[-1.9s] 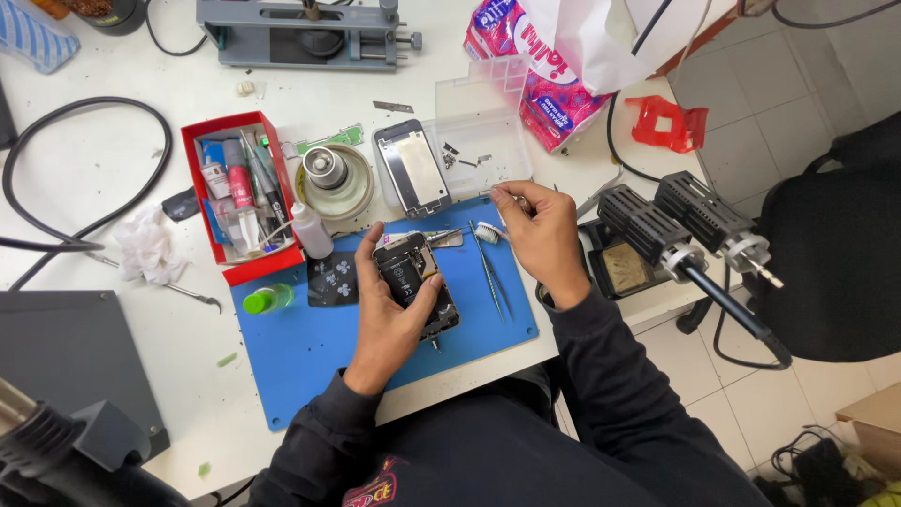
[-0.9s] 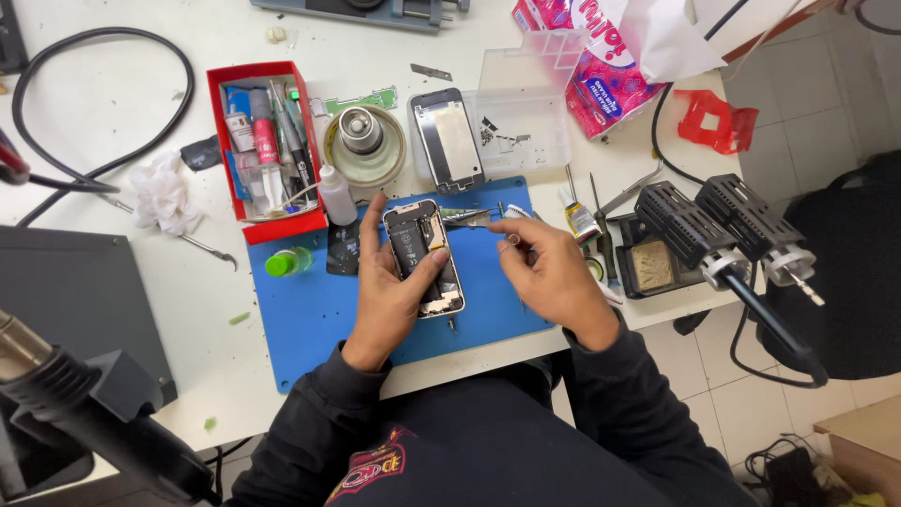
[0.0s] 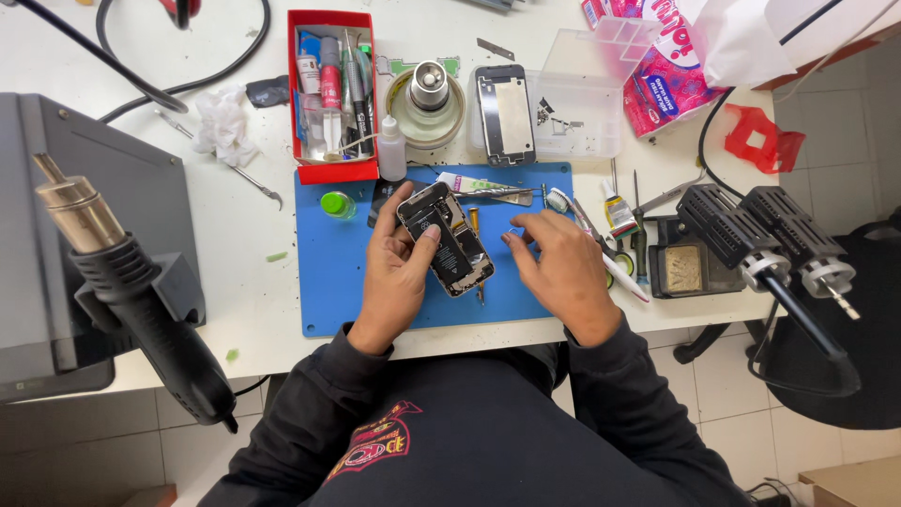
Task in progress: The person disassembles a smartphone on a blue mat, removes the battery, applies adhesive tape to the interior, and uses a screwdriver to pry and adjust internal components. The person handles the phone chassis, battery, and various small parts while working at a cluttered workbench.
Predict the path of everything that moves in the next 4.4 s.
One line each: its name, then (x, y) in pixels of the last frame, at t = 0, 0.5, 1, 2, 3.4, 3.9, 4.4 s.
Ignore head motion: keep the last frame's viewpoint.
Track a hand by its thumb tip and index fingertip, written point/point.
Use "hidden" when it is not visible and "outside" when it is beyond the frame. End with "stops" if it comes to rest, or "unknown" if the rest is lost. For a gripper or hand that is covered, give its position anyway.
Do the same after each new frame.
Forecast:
opened smartphone chassis: (445, 239) (450, 248) (455, 255) stops
small black speaker module: (424, 199) (434, 207) (447, 217) (448, 212) (439, 213) (442, 212) (469, 200)
left hand: (431, 229)/(408, 184) (433, 241)/(411, 191) (441, 247)/(420, 193) (440, 239)/(425, 189) (437, 242)/(423, 190) (435, 243)/(423, 193) (443, 238)/(430, 182)
right hand: (511, 233)/(512, 223) (495, 223)/(503, 207) (476, 211)/(477, 213) (477, 208)/(479, 220) (463, 215)/(450, 196) (469, 212)/(456, 200) (484, 214)/(484, 198)

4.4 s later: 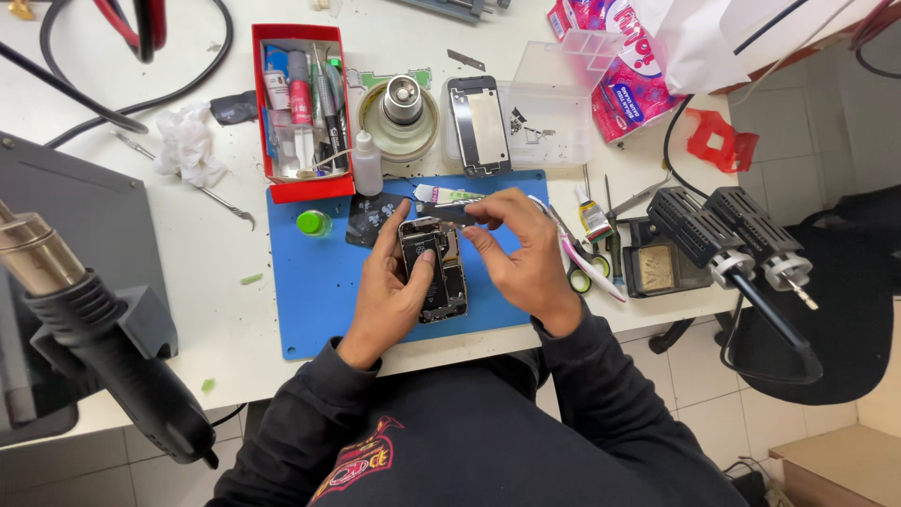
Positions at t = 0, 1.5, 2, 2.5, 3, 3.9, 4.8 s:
opened smartphone chassis: (434, 269) (472, 267) (478, 264) (466, 263) (459, 263) (443, 268) (444, 268)
small black speaker module: (450, 213) (581, 148) (560, 145) (521, 139) (526, 120) (520, 131) (513, 134)
left hand: (425, 251)/(409, 196) (462, 258)/(452, 202) (469, 253)/(459, 197) (456, 252)/(445, 195) (447, 249)/(435, 193) (427, 258)/(413, 205) (428, 257)/(416, 204)
right hand: (466, 226)/(466, 210) (588, 168)/(597, 158) (560, 164)/(571, 158) (522, 154)/(532, 150) (525, 139)/(535, 132) (522, 151)/(529, 143) (517, 157)/(526, 151)

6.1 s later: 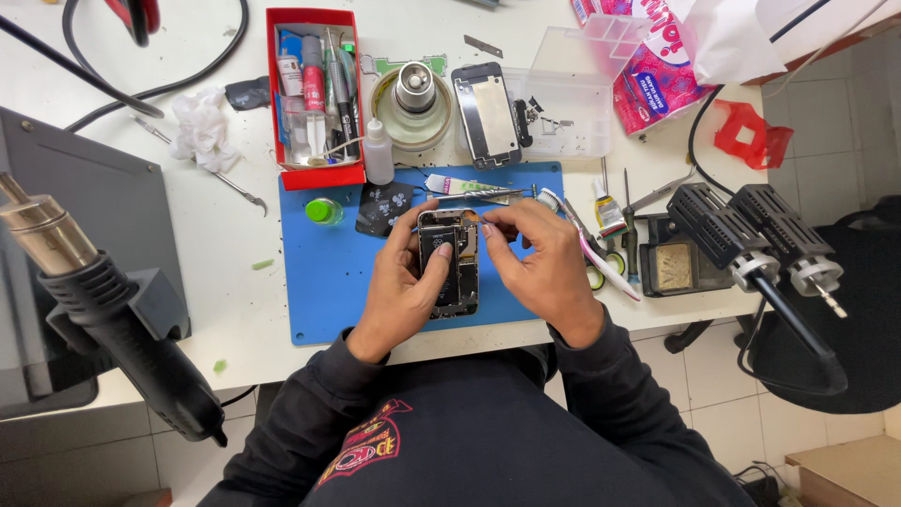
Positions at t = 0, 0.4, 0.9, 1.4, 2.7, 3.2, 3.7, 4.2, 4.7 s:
opened smartphone chassis: (449, 263) (447, 269) (443, 271) (440, 270) (412, 278) (419, 274) (422, 270) (425, 259) (422, 271)
gold screwdriver: hidden hidden hidden hidden (481, 232) (481, 230) (482, 229) (464, 243) (458, 249)
left hand: (444, 245)/(442, 198) (441, 249)/(437, 199) (436, 251)/(432, 202) (434, 251)/(428, 201) (433, 306)/(401, 234) (429, 294)/(408, 236) (432, 283)/(410, 232) (438, 265)/(429, 255) (424, 258)/(422, 250)
right hand: (486, 226)/(481, 220) (482, 229)/(476, 223) (476, 235)/(464, 221) (473, 238)/(464, 220) (506, 226)/(515, 164) (493, 226)/(505, 170) (493, 227)/(514, 167) (475, 259)/(476, 202) (473, 259)/(468, 209)

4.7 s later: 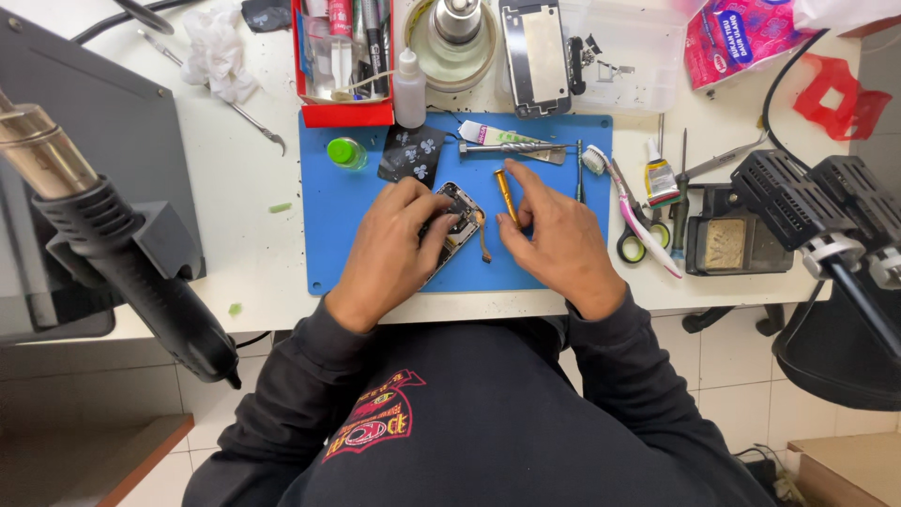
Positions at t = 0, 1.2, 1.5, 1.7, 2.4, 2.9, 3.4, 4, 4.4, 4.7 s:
gold screwdriver: (510, 204) (496, 229) (499, 232) (502, 232) (492, 245) (492, 245) (495, 236) (385, 257) (364, 277) (351, 289)
left hand: (453, 214)/(451, 205) (408, 248)/(410, 245) (403, 248)/(407, 241) (399, 247)/(407, 241) (402, 241)/(408, 240) (405, 244)/(405, 238) (400, 252)/(406, 239) (402, 238)/(400, 233) stops
right hand: (506, 219)/(506, 163) (519, 215)/(536, 163) (517, 221)/(531, 172) (516, 220)/(527, 174) (445, 263)/(456, 219) (479, 241)/(494, 194) (520, 229)/(526, 190) (454, 227)/(485, 142) (435, 243)/(448, 184) (431, 243)/(439, 191)

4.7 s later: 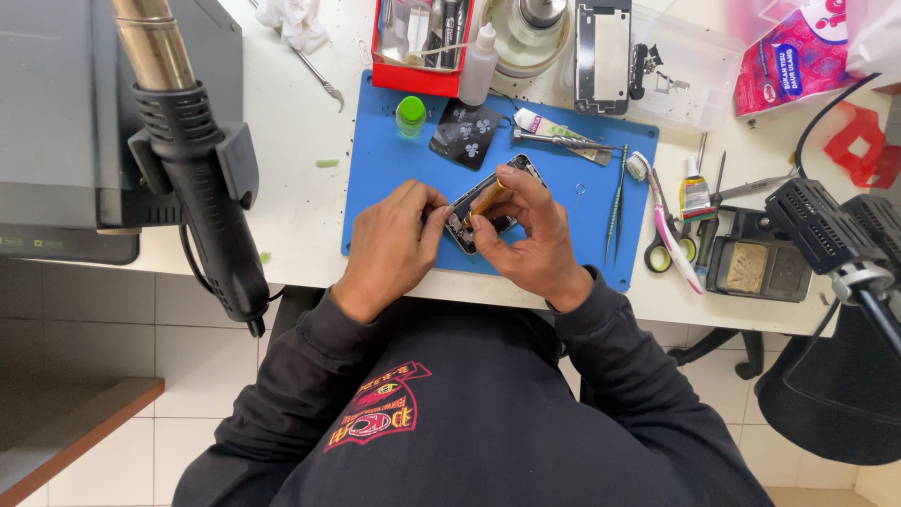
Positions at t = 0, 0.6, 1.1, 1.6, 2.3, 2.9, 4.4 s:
gold screwdriver: (489, 199) (477, 237) (482, 228) (468, 236) (469, 251) (460, 263) (464, 256)
left hand: (446, 208)/(441, 212) (436, 200)/(434, 225) (429, 204)/(432, 227) (430, 195)/(445, 211) (433, 204)/(446, 207) (436, 212)/(446, 208) (442, 217)/(451, 211)
right hand: (476, 219)/(499, 165) (457, 245)/(446, 241) (463, 230)/(466, 208) (464, 231)/(460, 212) stops

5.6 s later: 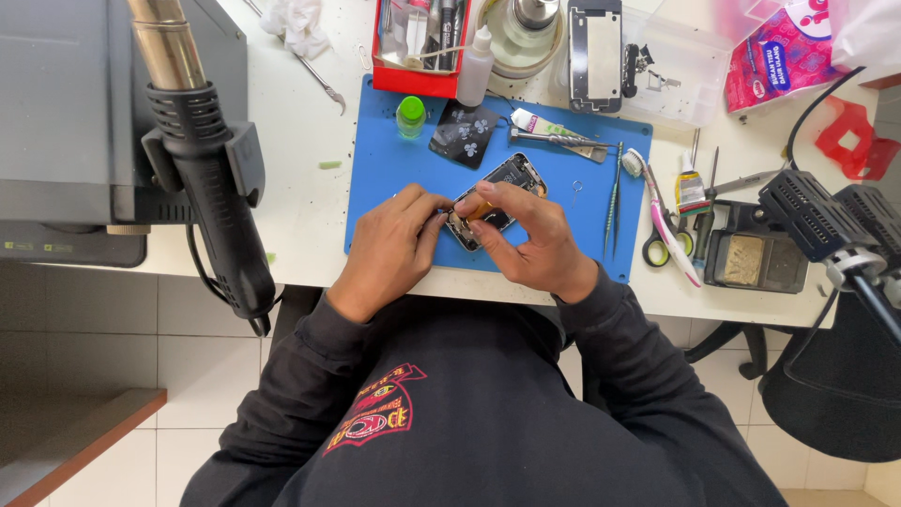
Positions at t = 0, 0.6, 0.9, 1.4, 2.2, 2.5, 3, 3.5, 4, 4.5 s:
right hand: (473, 225)/(477, 181) (475, 223)/(482, 175) (477, 222)/(483, 176) (474, 224)/(477, 182) (477, 222)/(482, 178) (476, 220)/(482, 176) (478, 217)/(487, 168) (466, 237)/(463, 219) (464, 232)/(460, 206) (466, 228)/(465, 198)

